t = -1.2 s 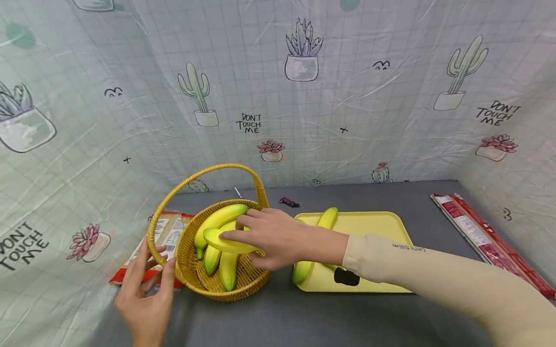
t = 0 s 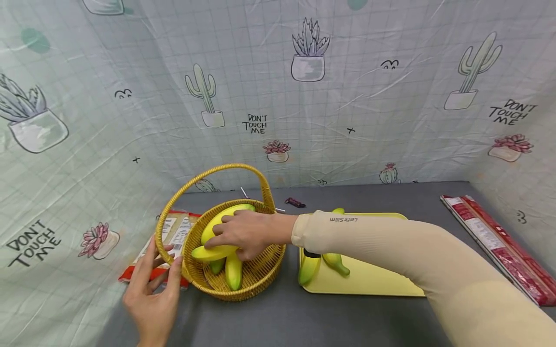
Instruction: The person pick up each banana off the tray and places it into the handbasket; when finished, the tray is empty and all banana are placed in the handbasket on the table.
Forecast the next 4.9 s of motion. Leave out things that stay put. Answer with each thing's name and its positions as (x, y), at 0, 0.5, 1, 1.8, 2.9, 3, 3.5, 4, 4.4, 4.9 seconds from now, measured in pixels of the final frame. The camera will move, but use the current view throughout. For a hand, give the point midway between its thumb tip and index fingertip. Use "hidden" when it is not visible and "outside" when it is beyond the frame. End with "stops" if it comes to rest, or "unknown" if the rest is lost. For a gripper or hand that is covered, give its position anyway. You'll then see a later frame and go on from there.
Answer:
yellow banana: (217, 251) (221, 246) (228, 242) stops
yellow banana: (331, 255) (331, 255) (331, 255) (331, 255) (331, 255) (331, 255) (335, 244) (341, 245) (342, 246) (345, 242)
right hand: (219, 252) (221, 243) (237, 241) (279, 245) (330, 232) (330, 232) (331, 238) (339, 243) (340, 245) (345, 242)

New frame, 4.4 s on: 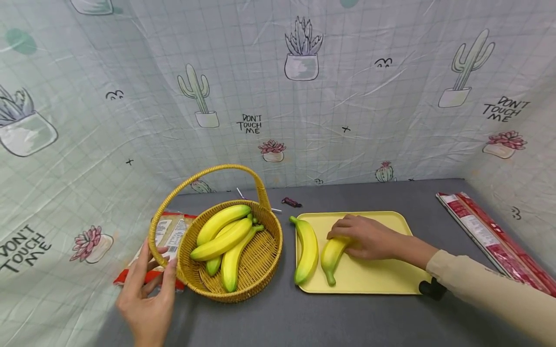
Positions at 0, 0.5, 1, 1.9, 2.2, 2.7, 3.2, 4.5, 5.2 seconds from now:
yellow banana: (334, 247) (338, 242) (327, 237) (283, 237) (263, 242) (232, 248) (232, 259) (248, 262) (248, 262)
right hand: (336, 244) (341, 242) (329, 238) (285, 235) (265, 237) (234, 245) (233, 255) (293, 239) (306, 248)

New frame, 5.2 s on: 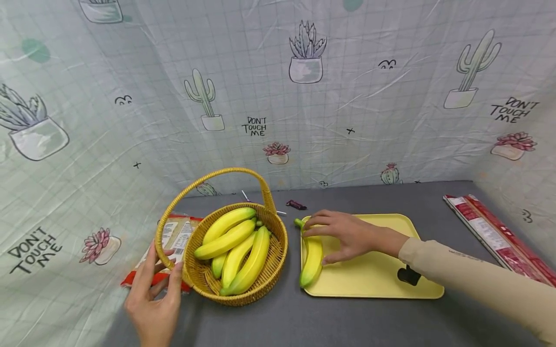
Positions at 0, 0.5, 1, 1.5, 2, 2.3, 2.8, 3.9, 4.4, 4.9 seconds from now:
yellow banana: (314, 252) (324, 251) (336, 254) (340, 249) (340, 248) (334, 240) (322, 237) (250, 241) (228, 251) (233, 261)
right hand: (310, 251) (321, 254) (335, 257) (338, 253) (336, 252) (333, 244) (319, 240) (249, 244) (223, 255) (226, 263)

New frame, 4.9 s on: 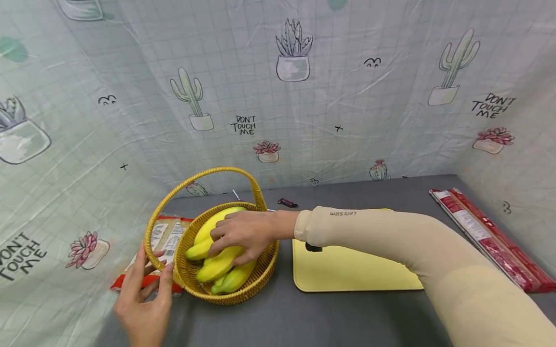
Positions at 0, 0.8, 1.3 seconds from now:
right hand: (217, 263) (217, 254) (237, 248)

